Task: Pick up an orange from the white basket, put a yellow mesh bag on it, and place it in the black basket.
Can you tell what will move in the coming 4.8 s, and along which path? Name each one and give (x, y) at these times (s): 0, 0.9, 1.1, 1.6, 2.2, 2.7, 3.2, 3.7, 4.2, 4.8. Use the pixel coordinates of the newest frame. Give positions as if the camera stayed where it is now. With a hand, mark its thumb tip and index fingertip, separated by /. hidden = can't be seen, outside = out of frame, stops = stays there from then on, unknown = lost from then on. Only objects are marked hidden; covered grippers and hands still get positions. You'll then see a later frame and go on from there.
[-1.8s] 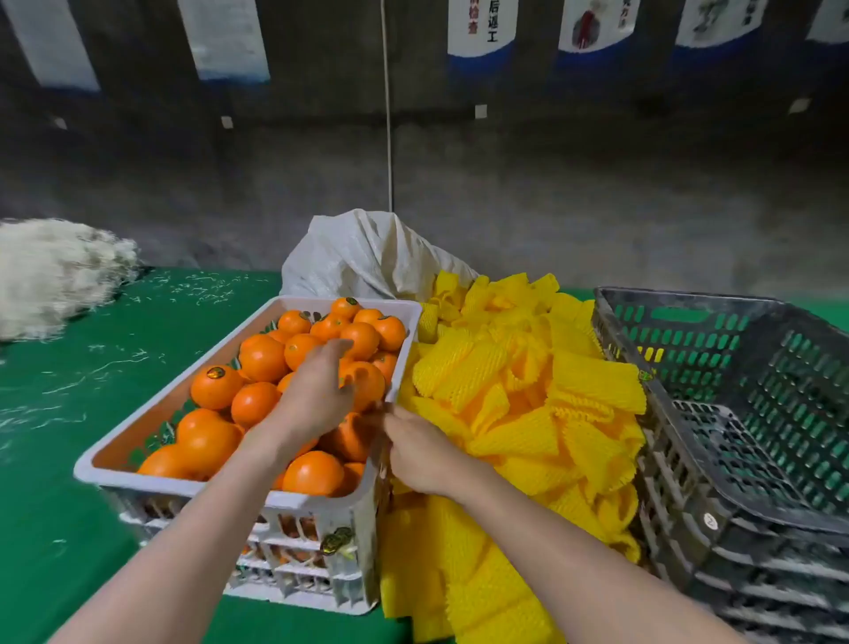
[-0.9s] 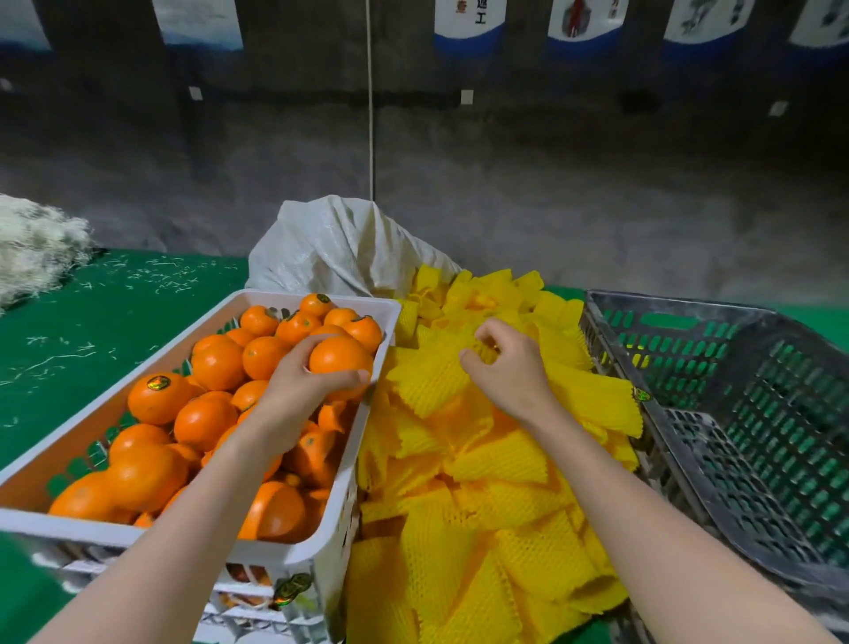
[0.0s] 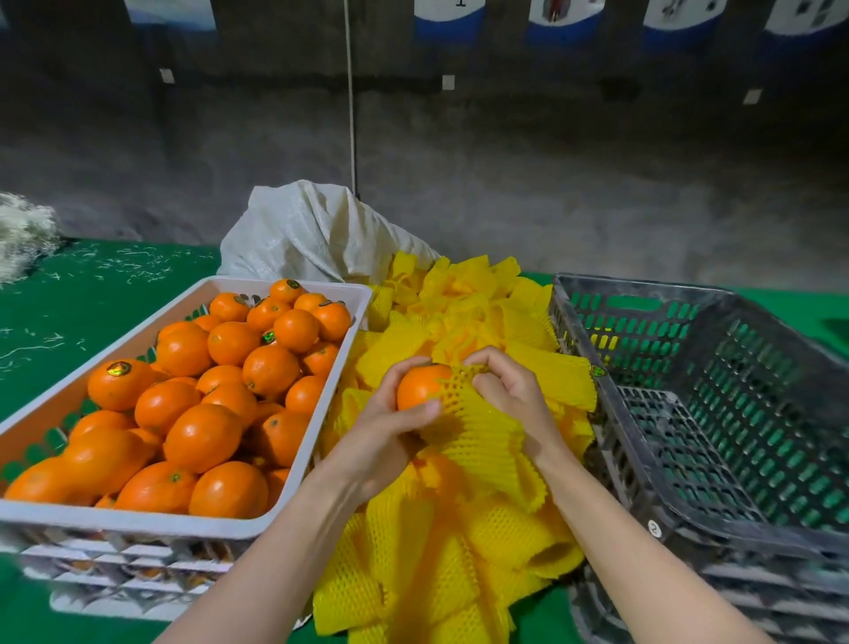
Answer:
orange: (426, 392) (425, 413) (435, 401) (439, 412) (445, 416) (455, 429) (582, 320) (666, 492) hidden hidden
yellow mesh sleeve: (483, 436) (429, 430) (441, 414) (439, 412) (443, 413) (454, 425) (577, 315) (673, 496) hidden hidden
yellow mesh sleeve: (554, 376) (554, 376) (554, 376) (554, 376) (554, 376) (554, 376) (554, 376) (554, 376) (522, 364) (461, 374)
left hand: (459, 420)/(442, 362) (393, 371)/(451, 386) (410, 376)/(449, 376) (414, 352)/(435, 366) (413, 337)/(406, 390) (475, 387)/(469, 387) (451, 332)/(471, 331) (520, 360)/(485, 354) (479, 371)/(474, 371) (438, 405)/(422, 373)
right hand: (468, 373)/(460, 371) (445, 360)/(451, 386) (458, 353)/(474, 389) (456, 346)/(419, 367) (454, 368)/(434, 382) (477, 373)/(474, 375) (538, 305)/(573, 275) (639, 511)/(626, 501) (638, 509)/(634, 501) (488, 375)/(530, 391)

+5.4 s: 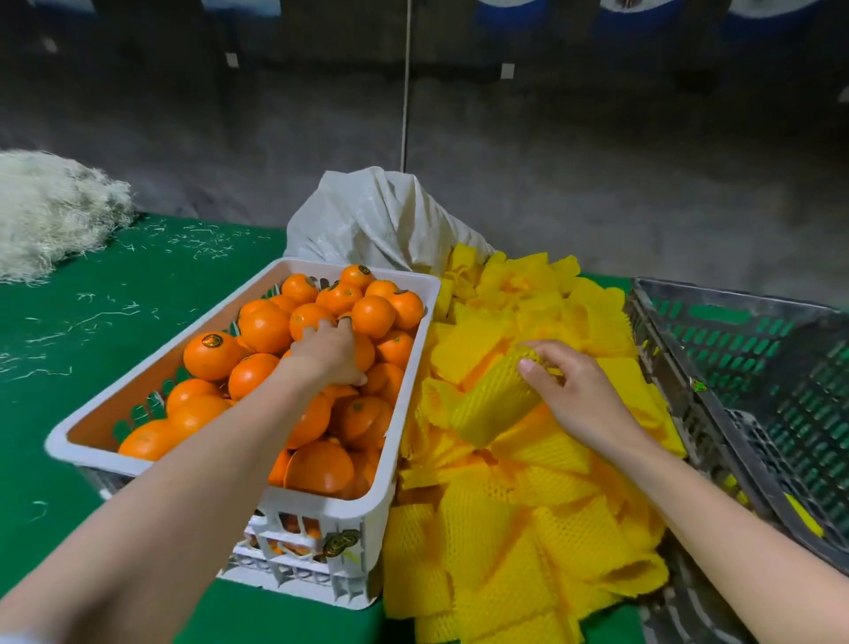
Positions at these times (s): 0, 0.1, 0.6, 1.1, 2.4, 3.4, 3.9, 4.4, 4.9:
orange: (352, 351) (352, 351) (443, 322) (525, 387) (537, 394) (559, 411) (557, 403) (546, 403) (624, 346)
yellow mesh sleeve: (496, 396) (500, 400) (531, 424) (583, 434) (544, 398) (555, 410) (553, 399) (542, 402) (613, 339)
left hand: (363, 378)/(342, 319) (362, 376)/(343, 320) (446, 309)/(445, 285) (533, 380)/(528, 361) (503, 347)/(542, 353) (516, 342)/(508, 397) (556, 349)/(577, 375) (556, 357)/(566, 374) (520, 314)/(555, 328)
right hand: (515, 362)/(515, 374) (514, 374)/(517, 367) (537, 361)/(555, 373) (561, 364)/(568, 384) (578, 345)/(573, 369) (565, 363)/(534, 374) (575, 356)/(576, 368) (573, 346)/(577, 336) (581, 354)/(621, 306)

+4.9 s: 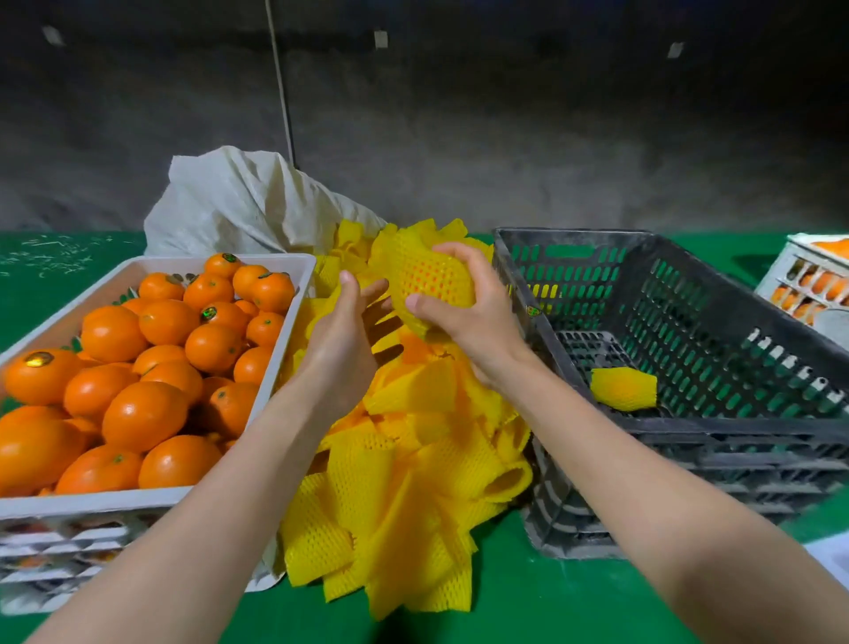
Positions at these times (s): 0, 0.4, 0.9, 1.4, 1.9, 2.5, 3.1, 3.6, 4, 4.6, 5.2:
orange: (432, 283) (619, 330) hidden hidden hidden hidden hidden hidden hidden hidden hidden
yellow mesh sleeve: (430, 279) (613, 330) hidden hidden hidden hidden hidden hidden hidden hidden hidden
orange: (145, 416) (145, 416) (145, 416) (145, 416) (145, 416) (145, 416) (154, 411) (268, 347) (348, 342) (370, 339) (380, 376)
yellow mesh sleeve: hidden (478, 325) (478, 325) (478, 325) (418, 316) (330, 368) (267, 382) (335, 394) (394, 418) (375, 390) (389, 384)
left hand: (353, 271)/(397, 281) (535, 333)/(564, 334) (524, 353)/(557, 352) (387, 299)/(409, 292) (391, 338)/(364, 280) (347, 350)/(291, 364) (184, 421)/(174, 370) (249, 341)/(294, 320) (358, 341)/(363, 332) (349, 316)/(368, 326) (338, 328)/(398, 339)
right hand: (403, 297)/(431, 248) (582, 343)/(582, 306) unknown

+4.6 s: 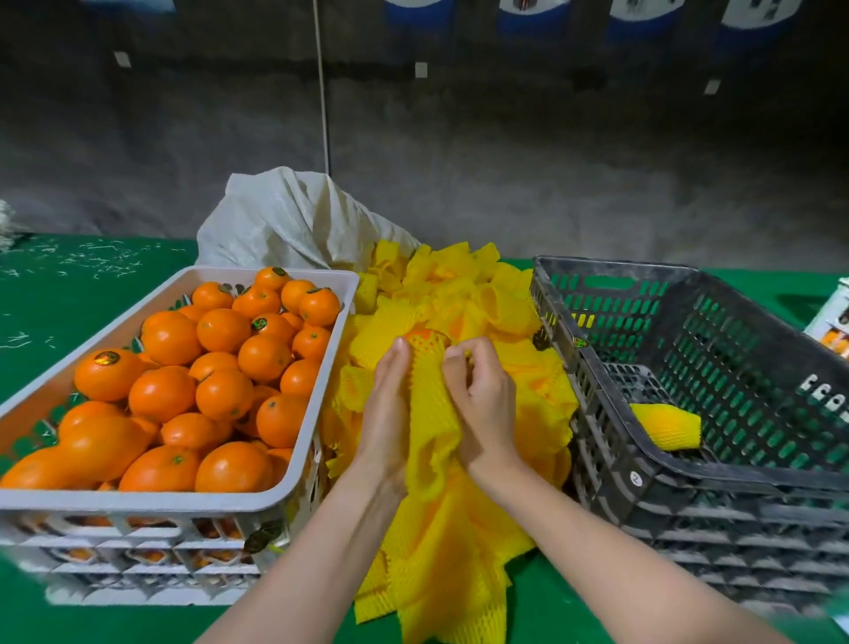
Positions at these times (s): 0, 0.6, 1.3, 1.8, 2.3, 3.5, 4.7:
orange: (426, 361) (434, 398) (448, 390) (455, 393) (448, 389) (548, 336) hidden
yellow mesh sleeve: (430, 412) (444, 406) (455, 389) (456, 393) (448, 390) (542, 334) hidden
left hand: (410, 337)/(418, 346) (400, 349)/(451, 362) (408, 334)/(415, 376) (410, 349)/(412, 403) (434, 336)/(468, 354) (475, 281)/(490, 289) (428, 344)/(457, 330)
right hand: (452, 345)/(447, 358) (456, 334)/(456, 375) unknown

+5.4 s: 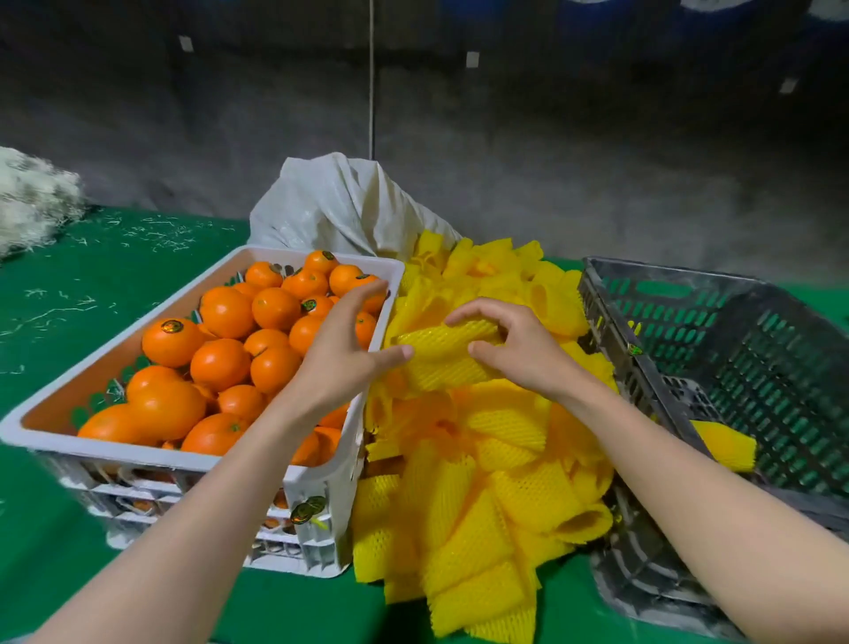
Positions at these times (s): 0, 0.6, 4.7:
orange: (300, 447) (300, 447) (493, 393)
yellow mesh sleeve: (448, 355) (389, 327) (492, 394)
left hand: (414, 344)/(391, 284) (341, 357)/(327, 347) (497, 354)/(512, 371)
right hand: (473, 346)/(446, 319) (426, 303)/(439, 305) (503, 320)/(505, 346)

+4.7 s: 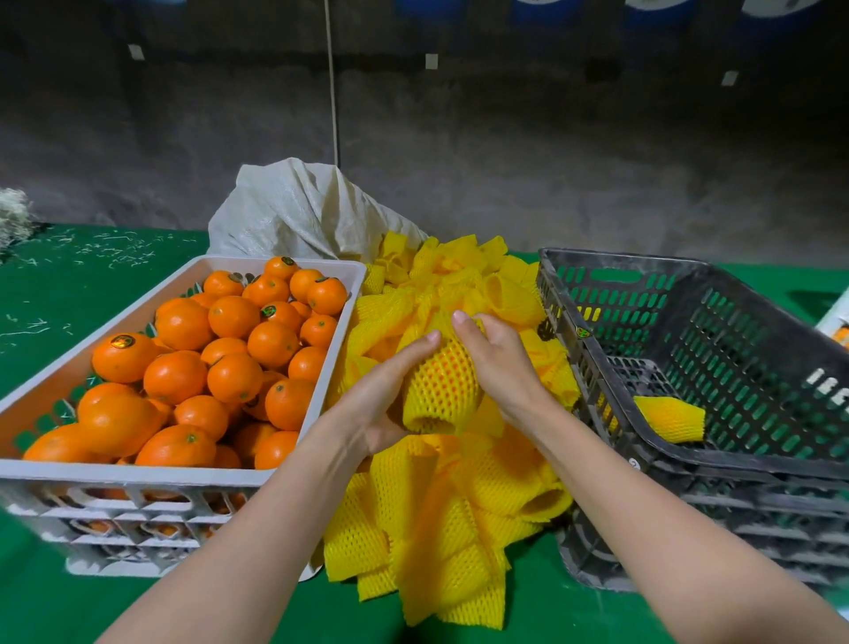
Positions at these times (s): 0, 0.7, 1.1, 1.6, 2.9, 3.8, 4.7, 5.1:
orange: (440, 381) (476, 341) (640, 306) hidden hidden hidden hidden hidden
yellow mesh sleeve: (440, 382) (476, 342) (637, 306) hidden hidden hidden hidden hidden
orange: (235, 378) (235, 378) (235, 378) (235, 378) (235, 378) (276, 325) (361, 346) (369, 334)
yellow mesh sleeve: hidden hidden hidden hidden (344, 353) (344, 365) (392, 358) (390, 345)
left hand: (443, 343)/(458, 358) (447, 286)/(479, 313) (584, 328)/(603, 329) (552, 352)/(593, 339) (361, 351)/(334, 309) (293, 308)/(307, 305) (359, 308)/(383, 300) (372, 308)/(375, 291)
right hand: (447, 310)/(451, 335) (455, 366)/(465, 306) (611, 307)/(641, 274) (606, 447)/(597, 443) (357, 357)/(359, 322) (320, 315)/(312, 312) (382, 304)/(376, 306) (398, 286)/(396, 301)

